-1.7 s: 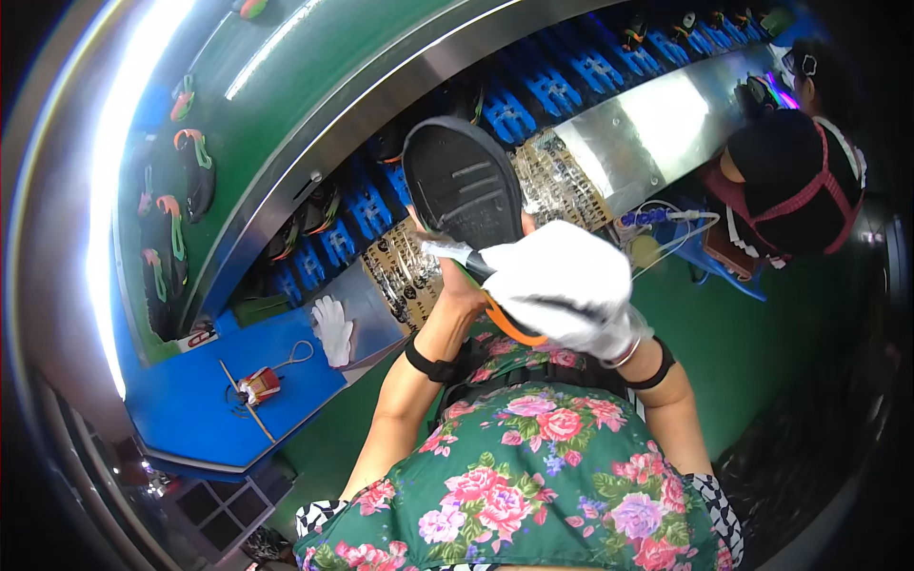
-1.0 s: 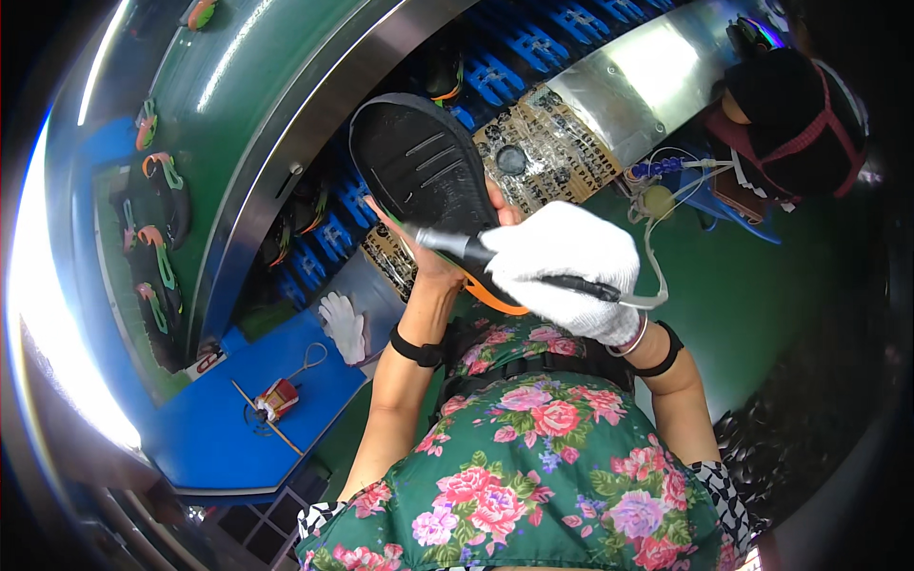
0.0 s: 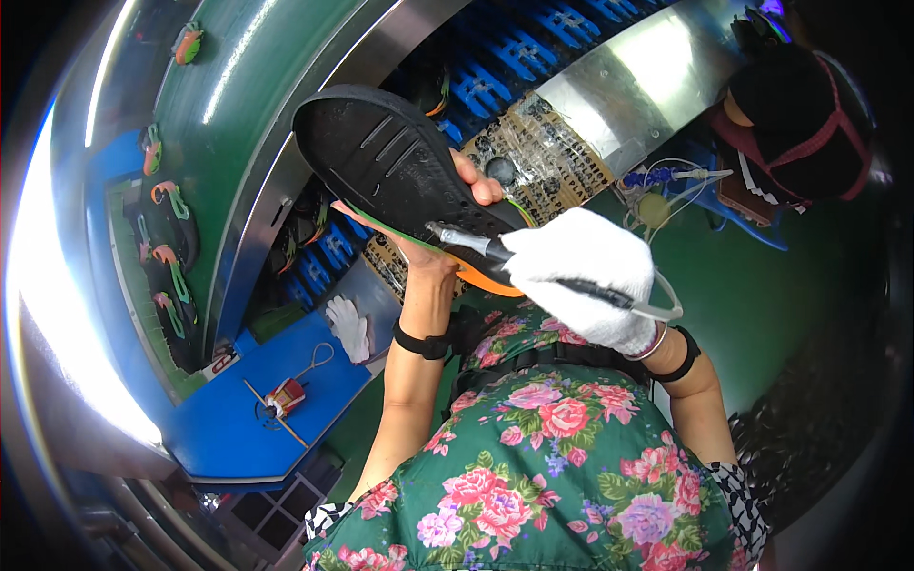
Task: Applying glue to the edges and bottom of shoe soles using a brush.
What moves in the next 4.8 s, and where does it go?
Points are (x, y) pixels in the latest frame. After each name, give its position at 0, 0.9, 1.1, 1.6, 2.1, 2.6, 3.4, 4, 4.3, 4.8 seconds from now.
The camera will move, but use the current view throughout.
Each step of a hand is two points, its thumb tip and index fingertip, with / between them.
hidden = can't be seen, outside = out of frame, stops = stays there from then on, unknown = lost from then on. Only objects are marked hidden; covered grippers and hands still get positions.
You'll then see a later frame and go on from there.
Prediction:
black shoe sole with green and orange trim: (407, 181) (406, 186) (407, 183) (410, 177) (416, 174) (427, 168) (445, 176) (456, 178) (463, 176) (447, 182)
black-handled glue brush with feed tube: (497, 250) (494, 272) (505, 266) (510, 273) (521, 281) (539, 273) (553, 299) (557, 316) (566, 311) (557, 317)
left hand: (339, 212)/(449, 169) (319, 223)/(423, 139) (317, 221)/(430, 136) (315, 219)/(434, 135) (317, 217)/(441, 133) (321, 201)/(455, 126) (331, 209)/(475, 143) (341, 216)/(475, 128) (348, 214)/(485, 130) (354, 214)/(482, 155)
right hand: (523, 287)/(518, 273) (529, 291)/(526, 281) (533, 282)/(529, 269) (540, 288)/(536, 276) (551, 294)/(548, 279) (567, 296)/(567, 288) (578, 328)/(577, 314) (585, 345)/(587, 335) (589, 346)/(589, 337) (590, 339)/(593, 331)

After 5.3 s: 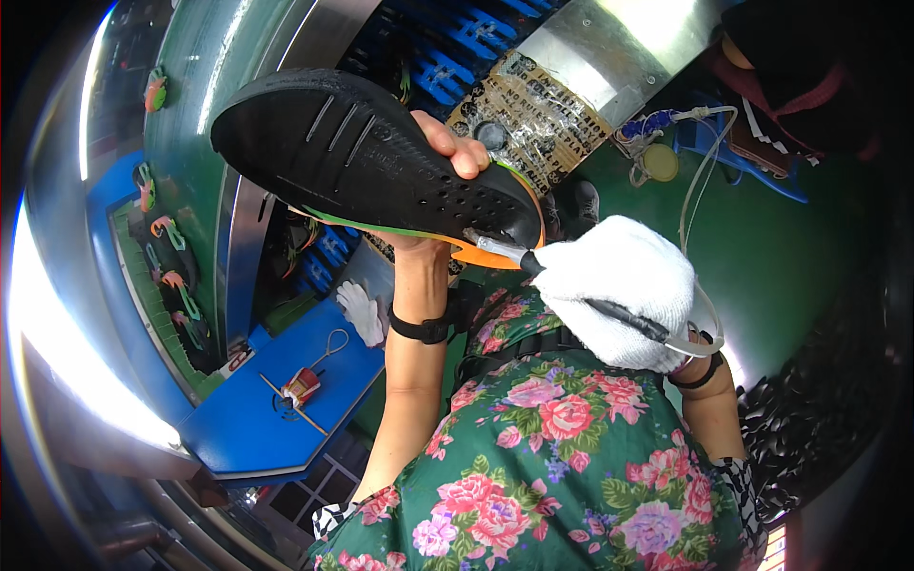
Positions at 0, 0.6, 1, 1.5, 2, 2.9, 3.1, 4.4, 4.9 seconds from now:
black shoe sole with green and orange trim: (374, 163) (372, 159) (380, 154) (391, 146) (403, 140) (431, 138) (452, 136) (527, 128) (491, 122)
black-handled glue brush with feed tube: (530, 261) (530, 256) (539, 255) (548, 254) (541, 276) (570, 252) (560, 304) (541, 223) (540, 117)
left hand: (332, 188)/(421, 136) (356, 176)/(430, 142) (365, 180)/(450, 144) (377, 180)/(464, 145) (386, 158)/(465, 129) (318, 187)/(486, 123) (324, 180)/(501, 117) (484, 64)/(548, 104) (480, 123)/(510, 106)
right hand: (560, 293)/(556, 284) (562, 288)/(558, 275) (571, 287)/(562, 271) (582, 279)/(577, 268) (580, 307)/(577, 301) (596, 289)/(592, 271) (591, 316)/(583, 302) (585, 265)/(566, 259) (570, 136)/(558, 116)

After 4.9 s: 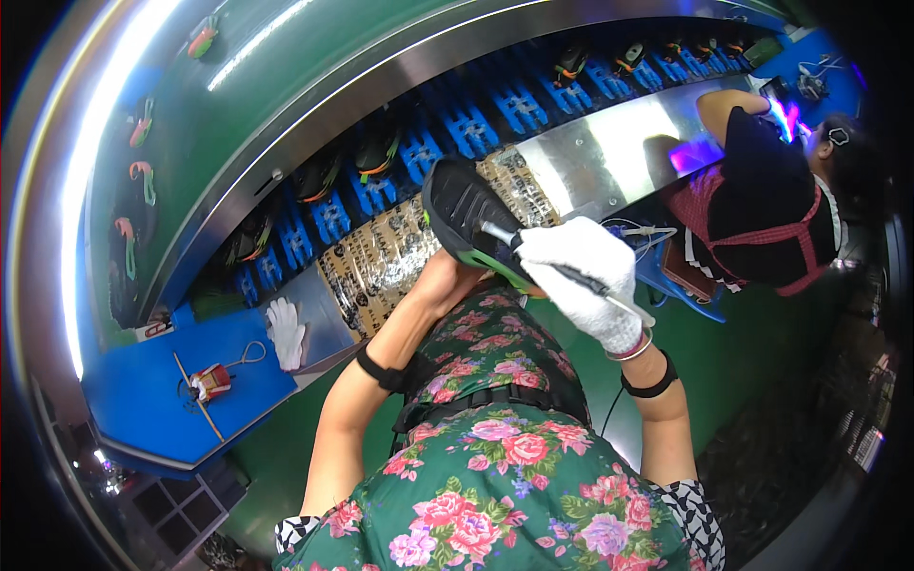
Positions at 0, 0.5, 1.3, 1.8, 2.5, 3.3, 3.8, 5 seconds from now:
black shoe sole with green and orange trim: (478, 228) (484, 224) (471, 187) (439, 183) (426, 174) (473, 178) (504, 188) (454, 203)
black-handled glue brush with feed tube: (520, 244) (523, 245) (482, 218) (503, 221) (482, 280) (494, 282) (482, 304) (481, 204)
left hand: (470, 227)/(499, 220) (412, 231)/(485, 218) (438, 210)/(499, 199) (398, 190)/(493, 168) (385, 178)/(478, 149) (414, 182)/(505, 167) (436, 190)/(497, 194) (407, 195)/(469, 191)
right hand: (537, 266)/(534, 249) (540, 279)/(542, 262) (513, 275)/(504, 239) (514, 276)/(511, 248) (502, 323)/(493, 305) (516, 330)/(507, 310) (514, 344)/(487, 332) (490, 250)/(476, 232)

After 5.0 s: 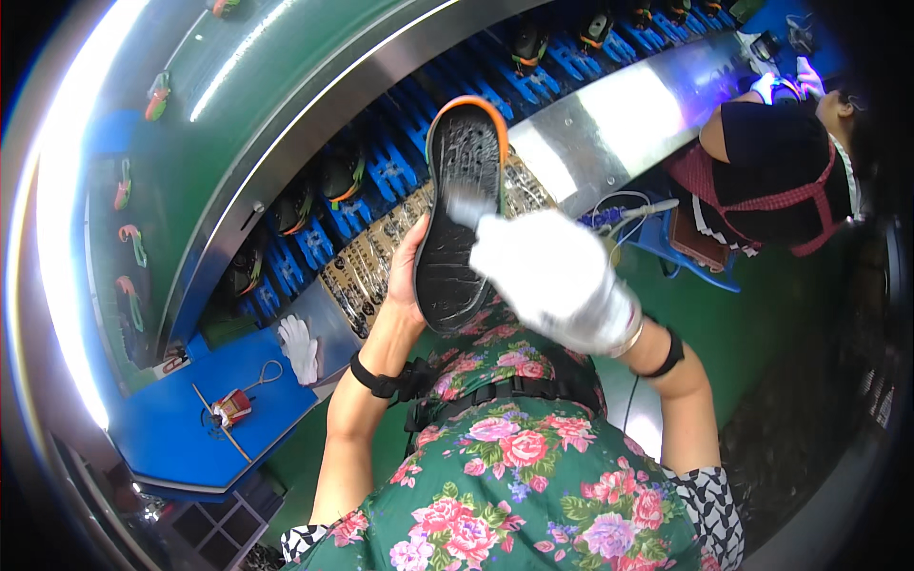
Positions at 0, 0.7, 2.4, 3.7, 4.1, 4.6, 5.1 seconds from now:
black shoe sole with green and orange trim: (461, 214) (323, 256) hidden hidden hidden hidden hidden
black shoe sole with green and orange trim: hidden hidden outside (472, 231) (474, 238) (498, 236) (456, 217)
black-handled glue brush with feed tube: (486, 223) (560, 259) (527, 269) (504, 240) (496, 200) (509, 189) (486, 244)
left hand: (413, 212)/(474, 201) (327, 285)/(339, 224) outside (406, 236)/(473, 199) (399, 237)/(467, 190) (417, 240)/(502, 203) (409, 242)/(488, 201)
right hand: (500, 267)/(483, 252) (581, 264)/(574, 246) (543, 269)/(540, 259) (532, 261)/(539, 250) (533, 242)/(537, 237) (531, 230)/(526, 214) (525, 283)/(507, 255)

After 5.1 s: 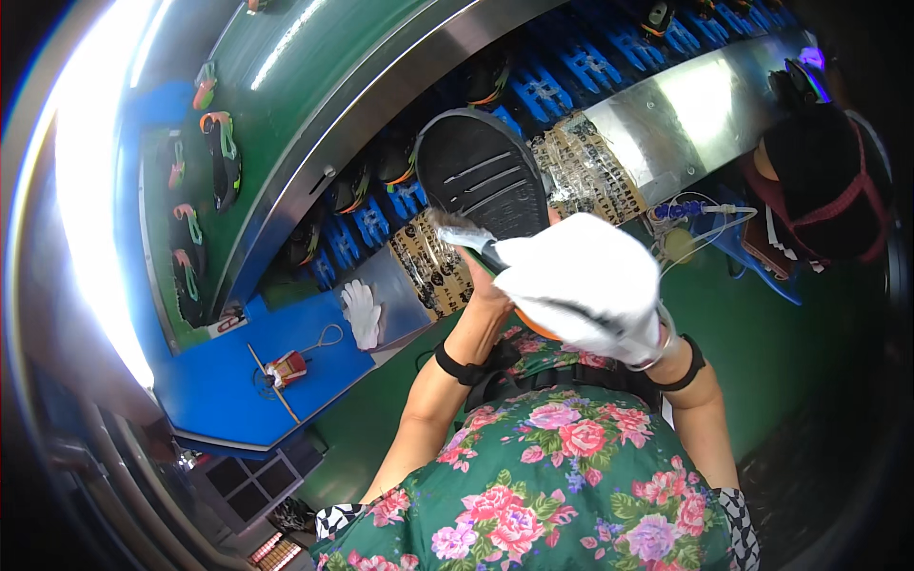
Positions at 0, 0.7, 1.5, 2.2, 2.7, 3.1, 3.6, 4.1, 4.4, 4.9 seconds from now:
black shoe sole with green and orange trim: (488, 207) (477, 196) (454, 191) (444, 192) (447, 194) (450, 189) (466, 189) (473, 188) (483, 182) (491, 179)
black-handled glue brush with feed tube: (494, 253) (521, 251) (520, 282) (526, 288) (540, 287) (555, 288) (564, 299) (560, 314) (556, 310) (576, 306)
left hand: (439, 232)/(522, 191) (412, 216)/(538, 208) (401, 205)/(509, 195) (377, 215)/(491, 189) (371, 223)/(492, 193) (377, 215)/(500, 187) (384, 209)/(511, 186) (389, 209)/(522, 190) (396, 203)/(532, 183) (393, 192)/(524, 148)
right hand: (535, 293)/(512, 267) (553, 287)/(536, 265) (549, 310)/(543, 295) (554, 310)/(552, 292) (562, 306)/(561, 291) (574, 304)/(574, 284) (585, 311)/(583, 292) (580, 331)/(583, 321) (576, 339)/(579, 329) (598, 329)/(605, 328)

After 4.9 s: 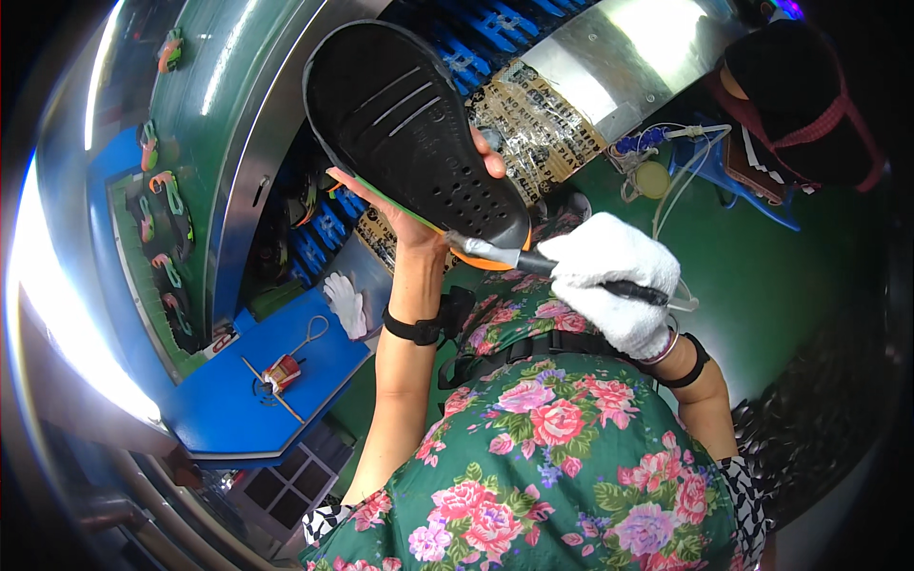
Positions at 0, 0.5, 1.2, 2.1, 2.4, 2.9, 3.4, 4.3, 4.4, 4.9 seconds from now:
black shoe sole with green and orange trim: (417, 143) (459, 139) (494, 126) (548, 48) (544, 52) (534, 76) (458, 101) (327, 197) stops
black-handled glue brush with feed tube: (530, 261) (554, 235) (584, 205) (626, 187) (614, 203) (614, 209) (582, 212) (485, 284) stops
left hand: (321, 181)/(444, 102) (358, 132)/(486, 106) (421, 112)/(505, 89) (530, 256)/(517, 187) (454, 233)/(494, 153) (292, 62)/(243, 71) (331, 165)/(413, 99) (261, 279)/(362, 160) (262, 283)/(359, 161) (261, 284)/(342, 155)
right hand: (561, 284)/(567, 282) (577, 255)/(575, 237) (617, 195)/(570, 175) (667, 201)/(621, 161) (645, 217)/(604, 180) (647, 216)/(607, 182) (619, 221)/(567, 182) (514, 320)/(492, 302) (510, 323)/(485, 310) (513, 327)/(483, 315)

